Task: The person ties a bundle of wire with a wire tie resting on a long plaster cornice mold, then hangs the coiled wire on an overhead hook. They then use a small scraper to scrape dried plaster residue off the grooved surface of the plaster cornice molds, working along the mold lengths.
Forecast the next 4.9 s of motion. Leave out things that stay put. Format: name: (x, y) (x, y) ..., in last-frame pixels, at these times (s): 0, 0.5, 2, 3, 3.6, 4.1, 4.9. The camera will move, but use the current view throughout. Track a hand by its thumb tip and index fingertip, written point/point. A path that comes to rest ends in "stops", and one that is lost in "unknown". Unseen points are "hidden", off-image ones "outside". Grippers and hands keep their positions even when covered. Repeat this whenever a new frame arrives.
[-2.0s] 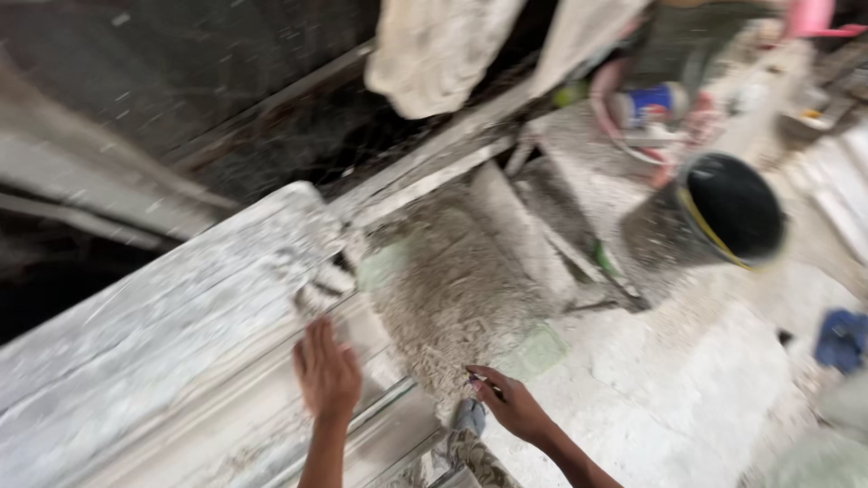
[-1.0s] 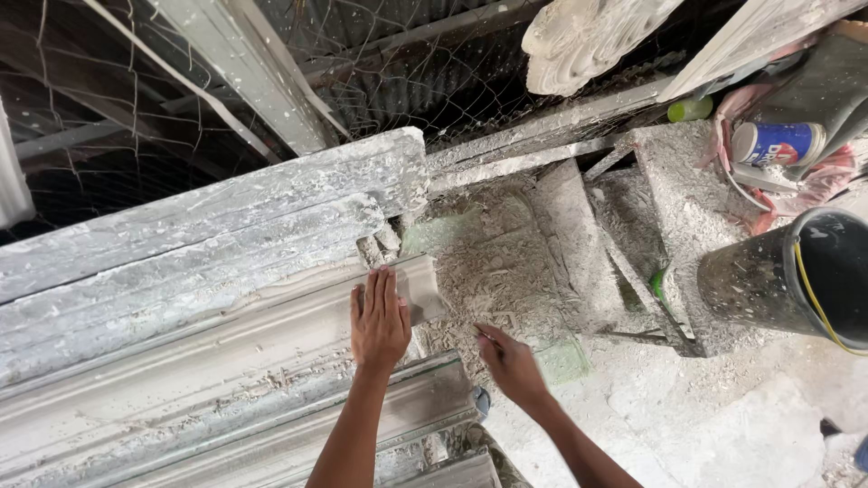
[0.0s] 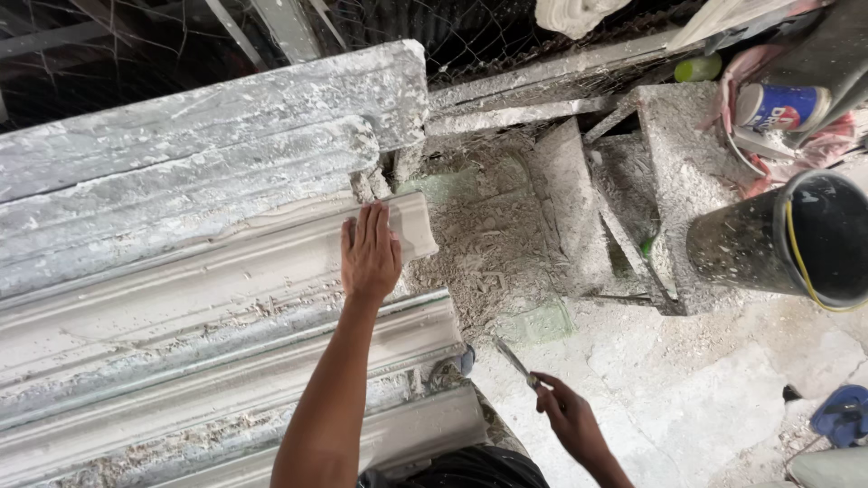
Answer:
small metal scraper with dark handle: (525, 373) (496, 341) outside outside outside outside outside
left hand: (393, 236)/(383, 209) (389, 221)/(380, 192) outside outside outside outside outside
right hand: (539, 391)/(532, 375) (504, 348)/(500, 332) outside outside outside outside outside

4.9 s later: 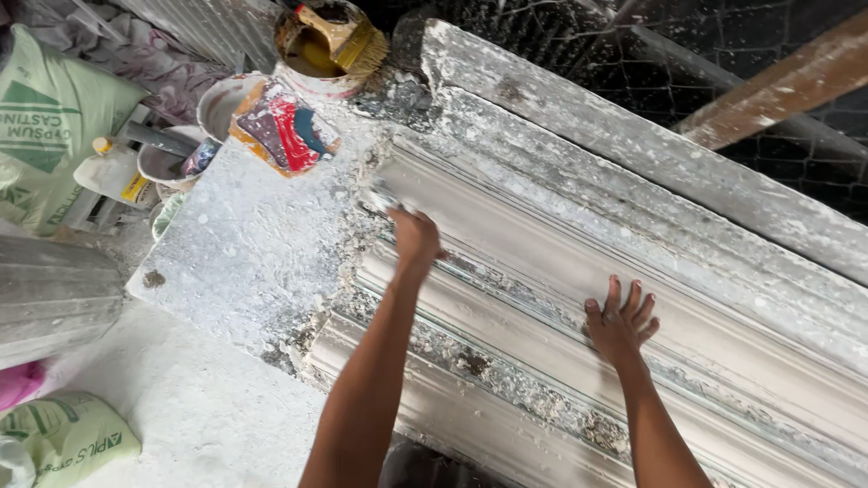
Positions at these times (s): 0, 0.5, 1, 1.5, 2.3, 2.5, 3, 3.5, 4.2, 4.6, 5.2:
small metal scraper with dark handle: (395, 207) (439, 246) (376, 207) (421, 237) (425, 236) (526, 286) (535, 286) (567, 313) (653, 354) (711, 371) (794, 408)
left hand: (435, 222)/(418, 220) (447, 249)/(442, 251) (356, 220)/(370, 211) (397, 240)/(410, 240) (414, 244)/(425, 246) (505, 290)/(512, 294) (513, 289)/(521, 291) (542, 319)/(554, 317) (628, 362)/(629, 362) (696, 375)/(694, 372) (775, 407)/(777, 407)
right hand: (582, 293)/(611, 266) (580, 292)/(604, 262) (549, 383)/(596, 371) (547, 388)/(595, 376) (545, 375)/(586, 371) (540, 369)/(579, 367) (675, 434)/(701, 430) (720, 398)/(748, 388) (743, 422)/(774, 417) (718, 424)/(764, 423) (800, 479)/(848, 478)

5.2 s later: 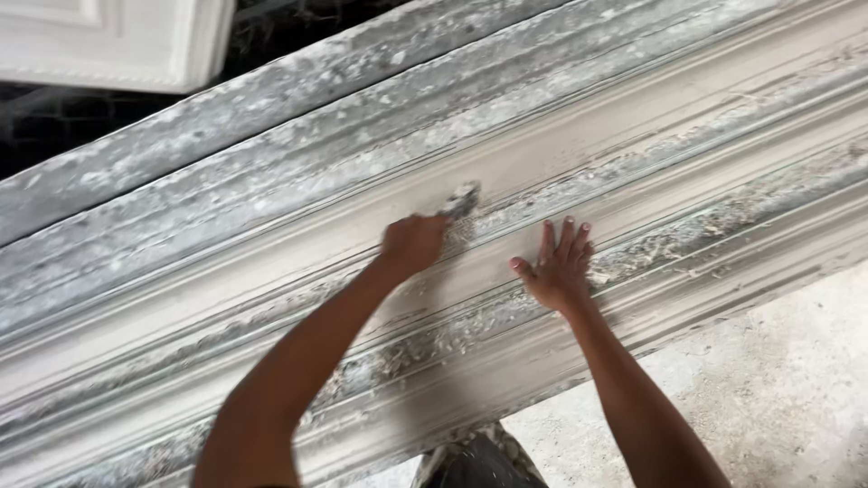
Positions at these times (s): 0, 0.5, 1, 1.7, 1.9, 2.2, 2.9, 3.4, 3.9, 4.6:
small metal scraper with dark handle: (452, 211) (507, 192) (567, 184) (577, 179) (644, 150) (611, 165) (666, 152) (757, 118) (824, 92) (858, 75)
left hand: (434, 228)/(448, 221) (489, 214)/(495, 207) (552, 211)/(550, 211) (578, 195)/(582, 183) (627, 175)/(627, 167) (613, 181)/(614, 174) (676, 168)/(675, 159) (752, 138)/(747, 137) (823, 114)/(818, 111) (857, 93)/(862, 91)
right hand: (505, 255)/(548, 213) (486, 272)/(525, 231) (667, 219)/(672, 194) (794, 139)/(789, 116) (843, 112)/(845, 91) outside outside outside (867, 87)/outside outside

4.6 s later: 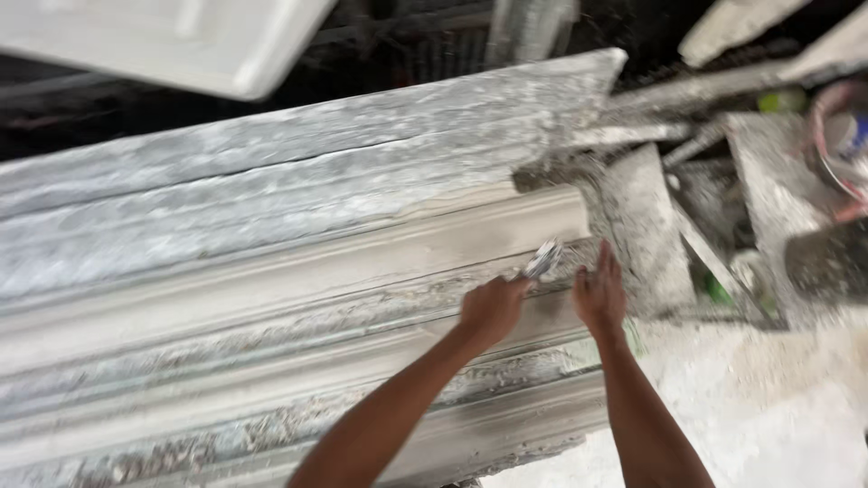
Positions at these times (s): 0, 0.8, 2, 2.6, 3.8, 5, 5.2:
small metal scraper with dark handle: (530, 271) outside outside outside outside outside outside
left hand: (522, 291)/(535, 286) outside outside outside outside outside outside
right hand: (577, 261)/(607, 232) (223, 409)/(226, 399) outside outside outside outside outside

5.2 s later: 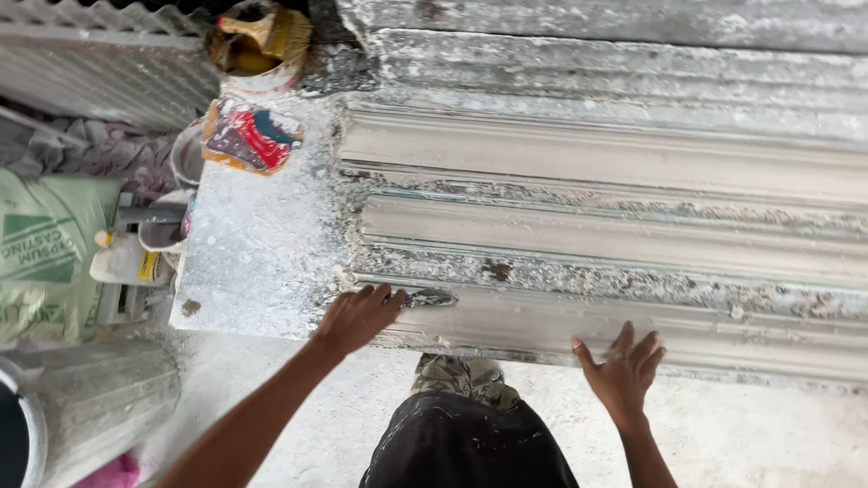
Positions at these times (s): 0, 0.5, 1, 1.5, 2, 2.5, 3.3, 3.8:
small metal scraper with dark handle: (411, 298) (500, 302) (555, 303) (755, 325) (793, 315) outside outside outside
left hand: (395, 305)/(403, 289) (476, 300)/(490, 294) (526, 304)/(538, 298) (737, 320)/(729, 316) (768, 305)/(778, 298) outside outside outside
right hand: (570, 341)/(625, 315) (576, 347)/(659, 337) (568, 353)/(644, 345) (606, 368)/(625, 354) (805, 422)/(823, 411) outside outside outside

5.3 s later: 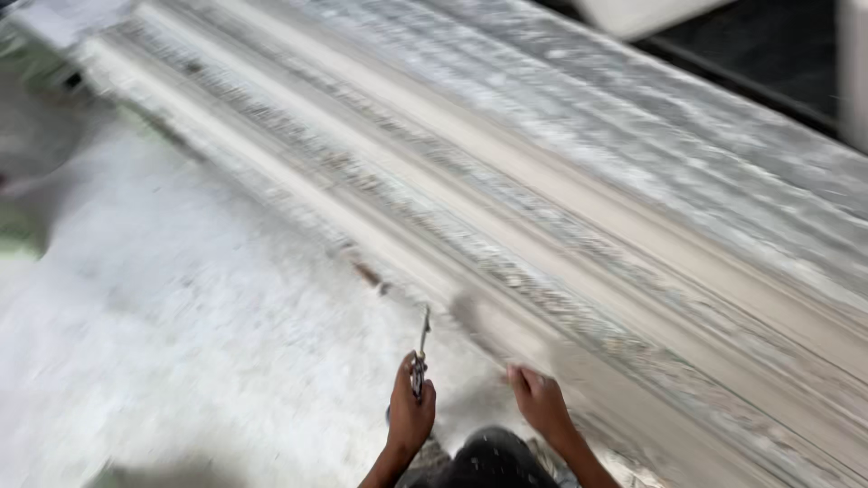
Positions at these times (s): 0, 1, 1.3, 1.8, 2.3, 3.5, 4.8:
small metal scraper with dark handle: (420, 358) (220, 222) (171, 126) (167, 111) (150, 104) (157, 129) (256, 196)
left hand: (428, 378)/(413, 350) (233, 233)/(214, 220) (184, 140)/(161, 119) (182, 125)/(165, 113) (172, 125)/(164, 114) (146, 137)/(160, 136) (234, 196)/(252, 203)
right hand: (508, 366)/(505, 374) (282, 186)/(282, 183) (261, 156)/(261, 145) (253, 153)/(255, 133) (247, 157)/(248, 138) (273, 199)/(308, 200) (273, 212)/(312, 212)

